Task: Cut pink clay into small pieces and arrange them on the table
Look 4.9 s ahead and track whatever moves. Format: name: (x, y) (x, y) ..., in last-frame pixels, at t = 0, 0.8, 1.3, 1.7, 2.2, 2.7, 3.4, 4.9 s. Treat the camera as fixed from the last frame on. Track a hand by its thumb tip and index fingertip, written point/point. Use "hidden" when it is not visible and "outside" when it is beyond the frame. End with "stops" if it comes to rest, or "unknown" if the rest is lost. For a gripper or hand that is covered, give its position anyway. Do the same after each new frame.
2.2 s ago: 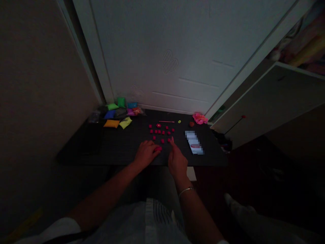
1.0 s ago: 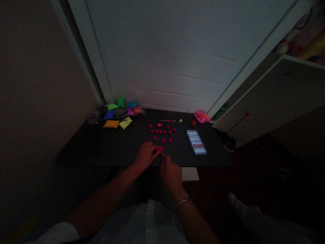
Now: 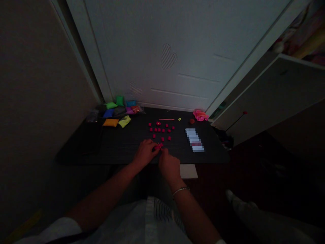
pink plastic clay knife: (161, 148) (164, 148) (160, 151) (160, 151) (159, 150) (158, 149) (158, 150) (161, 159)
pink clay piece: (157, 147) (156, 147) (157, 147) (157, 147) (156, 147) (156, 146) (152, 144) (150, 144)
pink clay piece: hidden (166, 147) (166, 147) (166, 147) (166, 147) (166, 147) (166, 147) (159, 178)
left hand: (159, 149)/(159, 149) (156, 150)/(158, 145) (155, 149)/(156, 149) (156, 149)/(157, 148) (156, 148)/(157, 148) (156, 148)/(156, 147) (152, 145)/(154, 144) (159, 179)/(162, 180)
right hand: (163, 156)/(163, 155) (166, 158)/(167, 156) (162, 159)/(162, 156) (163, 159)/(162, 156) (161, 157)/(161, 155) (161, 156)/(160, 155) (162, 161)/(162, 160) (155, 182)/(154, 171)

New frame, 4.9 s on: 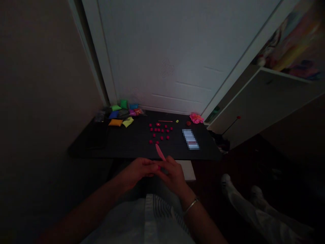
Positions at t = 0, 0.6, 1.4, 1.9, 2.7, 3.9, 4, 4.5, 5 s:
pink plastic clay knife: (160, 152) (159, 163) (159, 163) (166, 160) (159, 148) (165, 136) (162, 137) stops
pink clay piece: (158, 167) (154, 185) (155, 185) (158, 179) (155, 157) hidden hidden hidden hidden
left hand: (158, 167)/(161, 169) (150, 176)/(155, 183) (157, 186)/(162, 184) (154, 173)/(161, 179) (159, 161)/(159, 166) (151, 144)/(152, 144) (152, 144)/(152, 142) (158, 144)/(159, 146) (157, 145)/(160, 146)
right hand: (155, 171)/(154, 162) (151, 191)/(151, 181) (152, 188)/(149, 179) (157, 185)/(156, 176) (158, 166)/(152, 156) (157, 146)/(159, 143) (157, 146)/(157, 144) stops

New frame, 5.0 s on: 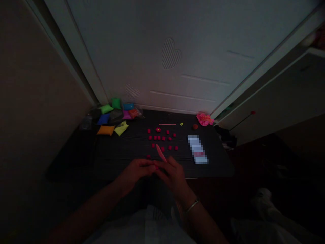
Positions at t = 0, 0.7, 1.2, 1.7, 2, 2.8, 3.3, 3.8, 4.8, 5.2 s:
pink clay piece: (155, 165) (154, 166) (155, 171) (154, 172) (155, 173) (155, 169) (155, 166) (157, 171) stops
left hand: (156, 168)/(159, 167) (155, 169)/(158, 168) (154, 169)/(155, 164) (152, 167)/(154, 162) (154, 173)/(156, 163) (154, 167)/(153, 160) (152, 166)/(152, 158) (155, 169)/(155, 162) stops
right hand: (156, 170)/(153, 163) (155, 173)/(154, 162) (156, 174)/(152, 168) (154, 176)/(151, 171) (153, 178)/(151, 172) (155, 175)/(153, 160) (154, 177)/(155, 161) (156, 175)/(153, 169) (156, 176)/(153, 171) (155, 177)/(153, 171)

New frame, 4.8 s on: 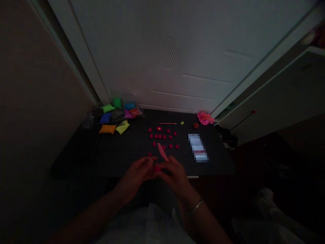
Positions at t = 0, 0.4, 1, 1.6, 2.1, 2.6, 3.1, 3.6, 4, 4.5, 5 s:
pink plastic clay knife: (162, 152) (162, 152) (162, 153) (182, 148) (176, 149) (168, 135) (162, 130) stops
pink clay piece: (150, 155) (150, 155) (150, 155) (150, 154) (150, 153) (152, 135) (154, 139) stops
pink clay piece: (157, 169) (157, 170) (155, 170) (170, 158) hidden hidden hidden hidden hidden hidden hidden
left hand: (153, 161)/(157, 159) (155, 164)/(157, 159) (154, 166)/(153, 156) (155, 161)/(154, 152) (151, 156)/(152, 153) (155, 139)/(155, 135) (153, 140)/(154, 138) stops
right hand: (158, 173)/(155, 168) (156, 174)/(154, 169) (156, 176)/(155, 167) (171, 160)/(172, 157) (169, 159)/(169, 154) (160, 147)/(158, 146) (154, 142)/(152, 136) stops

